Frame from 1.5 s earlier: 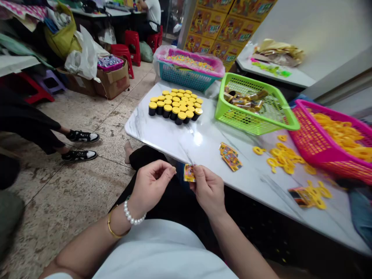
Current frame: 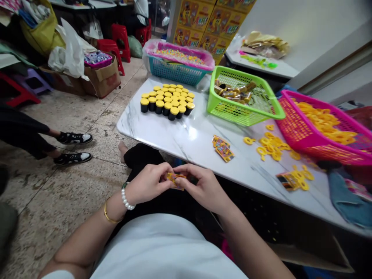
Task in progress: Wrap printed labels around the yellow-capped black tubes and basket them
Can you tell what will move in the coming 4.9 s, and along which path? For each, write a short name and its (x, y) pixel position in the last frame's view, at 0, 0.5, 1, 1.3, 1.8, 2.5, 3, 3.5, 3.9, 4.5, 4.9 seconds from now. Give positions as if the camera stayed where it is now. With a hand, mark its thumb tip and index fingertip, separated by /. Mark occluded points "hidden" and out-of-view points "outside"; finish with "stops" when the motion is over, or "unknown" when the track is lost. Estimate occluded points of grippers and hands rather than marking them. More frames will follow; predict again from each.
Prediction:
printed yellow label sleeve: (174, 177) (178, 173) (181, 173) (180, 174) (161, 164) (150, 137) (165, 135) (183, 138) (222, 146) (255, 179) (226, 164)
yellow-capped black tube: (173, 113) (173, 113) (173, 113) (173, 113) (173, 113) (172, 124) (178, 131) (201, 140) (240, 152) (264, 184) (234, 169)
left hand: (173, 184)/(173, 182) (167, 168)/(166, 175) (167, 172)/(172, 177) (173, 174)/(177, 179) (161, 160)/(163, 165) (145, 136)/(145, 137) (160, 134)/(163, 133) (176, 132)/(179, 132) (225, 141)/(210, 140) (292, 184)/(253, 170) (261, 183)/(236, 170)
right hand: (177, 177)/(173, 174) (179, 167)/(176, 181) (185, 165)/(180, 176) (186, 166)/(179, 177) (166, 165)/(163, 173) (172, 121)/(174, 119) (182, 131)/(185, 126) (199, 145)/(210, 135) (239, 158)/(253, 150) (267, 190)/(283, 189) (237, 177)/(228, 168)

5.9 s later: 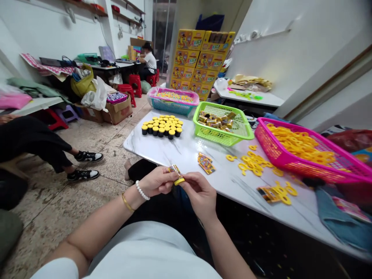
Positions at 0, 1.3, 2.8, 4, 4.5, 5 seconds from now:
printed yellow label sleeve: (175, 172) (165, 172) (164, 177) (161, 187) hidden hidden
yellow-capped black tube: (178, 177) (168, 176) (166, 181) (161, 188) (165, 185) hidden
left hand: (182, 174)/(175, 182) (171, 170)/(169, 177) (167, 179)/(167, 174) (167, 172)/(162, 185) (166, 170)/(168, 182) (167, 176)/(169, 182)
right hand: (181, 182)/(182, 176) (170, 183)/(174, 177) (168, 182)/(169, 183) (164, 188)/(163, 184) (165, 190)/(159, 177) (214, 140)/(211, 138)

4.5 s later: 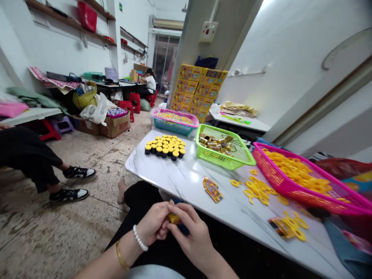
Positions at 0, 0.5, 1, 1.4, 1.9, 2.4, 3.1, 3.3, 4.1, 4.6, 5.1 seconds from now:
printed yellow label sleeve: hidden hidden hidden hidden (207, 191) (204, 195) (207, 190) (211, 196) (207, 196) (183, 200) (173, 199)
small stack of printed labels: (214, 193) (214, 193) (214, 193) (215, 192) (206, 196) (205, 206) (207, 193) (212, 199) (211, 196) stops
left hand: (175, 200)/(175, 213) (175, 207)/(176, 213) (196, 208)/(193, 207) (204, 198)/(200, 197) (205, 189)/(200, 193) (210, 198)/(203, 202) (205, 204)/(196, 201) (196, 212)/(189, 212) (191, 218)/(185, 223) (184, 200)/(179, 206) (172, 199)/(168, 203)
right hand: (173, 226)/(168, 210) (221, 166)/(218, 164) (218, 195)/(221, 194) (216, 197)/(223, 197) (211, 194)/(211, 190) (204, 197)/(203, 198) (211, 191)/(207, 191) (216, 196)/(210, 196) (210, 199)/(206, 200) (188, 206)/(189, 194) (173, 204)/(177, 221)

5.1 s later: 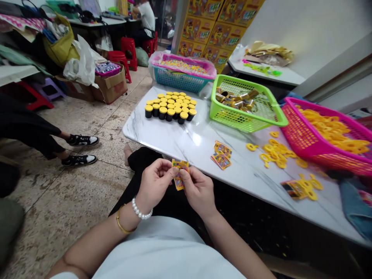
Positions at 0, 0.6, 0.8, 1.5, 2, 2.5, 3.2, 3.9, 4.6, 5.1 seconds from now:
printed yellow label sleeve: (180, 167) (170, 151) (168, 161) (168, 165) (165, 165) (159, 163) (158, 165) (156, 160) (156, 160) (150, 164)
yellow-capped black tube: (183, 117) (183, 117) (183, 117) (183, 117) (183, 117) (183, 117) (182, 118) (164, 159) (165, 159) (159, 164)
printed yellow label sleeve: (180, 181) (187, 154) stops
left hand: (179, 167)/(174, 170) (172, 147)/(168, 156) (167, 157)/(164, 166) (158, 169)/(163, 172) (156, 165)/(158, 160) (157, 166)/(158, 165) (157, 162)/(154, 164) (154, 158)/(153, 160) (151, 157)/(153, 160) (155, 161)/(159, 159)
right hand: (180, 171)/(184, 187) (188, 148)/(195, 159) (189, 147)/(194, 144) (174, 160)/(173, 176) (170, 164)/(171, 178) (162, 167)/(163, 177) (177, 117)/(186, 118) (166, 159)/(170, 152) (159, 160)/(169, 156) (162, 170)/(161, 159)

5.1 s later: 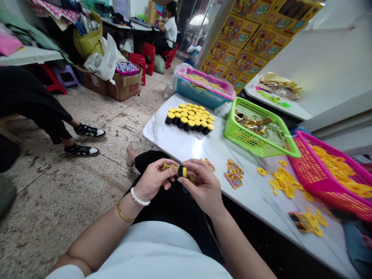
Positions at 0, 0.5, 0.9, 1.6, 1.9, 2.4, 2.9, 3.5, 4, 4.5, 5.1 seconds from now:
printed yellow label sleeve: (171, 169) (178, 175) (175, 169) (187, 172) (183, 175) (176, 176) (181, 181) (176, 175) (200, 156) (203, 148) (201, 158)
yellow-capped black tube: (181, 171) (184, 176) (183, 169) (197, 170) (194, 177) (185, 177) (187, 186) (182, 179) (206, 157) (209, 149) (204, 159)
left hand: (180, 168)/(178, 166) (180, 168)/(179, 171) (185, 173)/(183, 168) (190, 166)/(184, 178) (198, 183)/(187, 183) (185, 177)/(180, 176) (193, 177)/(183, 188) (183, 172)/(176, 185) (226, 166)/(207, 172) (212, 167)/(212, 169) (198, 153)/(195, 153)
right hand: (182, 178)/(183, 166) (185, 181)/(185, 172) (182, 179)/(184, 170) (197, 182)/(196, 169) (188, 188)/(192, 180) (182, 181)/(183, 180) (187, 191)/(190, 184) (181, 184)/(181, 179) (208, 164)/(206, 163) (207, 152)/(206, 152) (203, 155)/(202, 157)

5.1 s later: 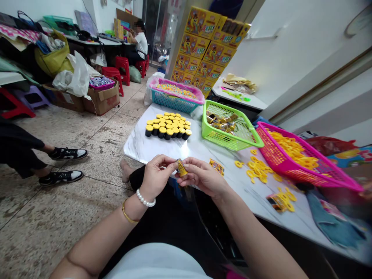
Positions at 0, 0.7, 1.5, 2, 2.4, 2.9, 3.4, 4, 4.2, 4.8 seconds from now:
yellow-capped black tube: (149, 130) (149, 130) (149, 130) (149, 130) (141, 133) (156, 140) (175, 151) stops
printed yellow label sleeve: (188, 172) (188, 172) (188, 172) (188, 172) (185, 168) (187, 168) (184, 174) (173, 187) (174, 186) (159, 184)
left hand: (178, 163)/(176, 164) (181, 169)/(179, 164) (185, 168)/(186, 173) (174, 165)/(176, 168) (152, 137)/(144, 131) (163, 141)/(157, 138) (187, 179)/(180, 178) (167, 181)/(164, 187) (170, 189)/(172, 189) (159, 178)/(156, 180)
right hand: (182, 165)/(183, 166) (183, 166)/(184, 167) (183, 178)/(183, 163) (218, 127)/(223, 114) (187, 170)/(186, 172) (187, 169)/(186, 172) (187, 179)/(186, 178) (178, 182)/(176, 197) (180, 183)/(178, 200) (168, 175)/(168, 175)

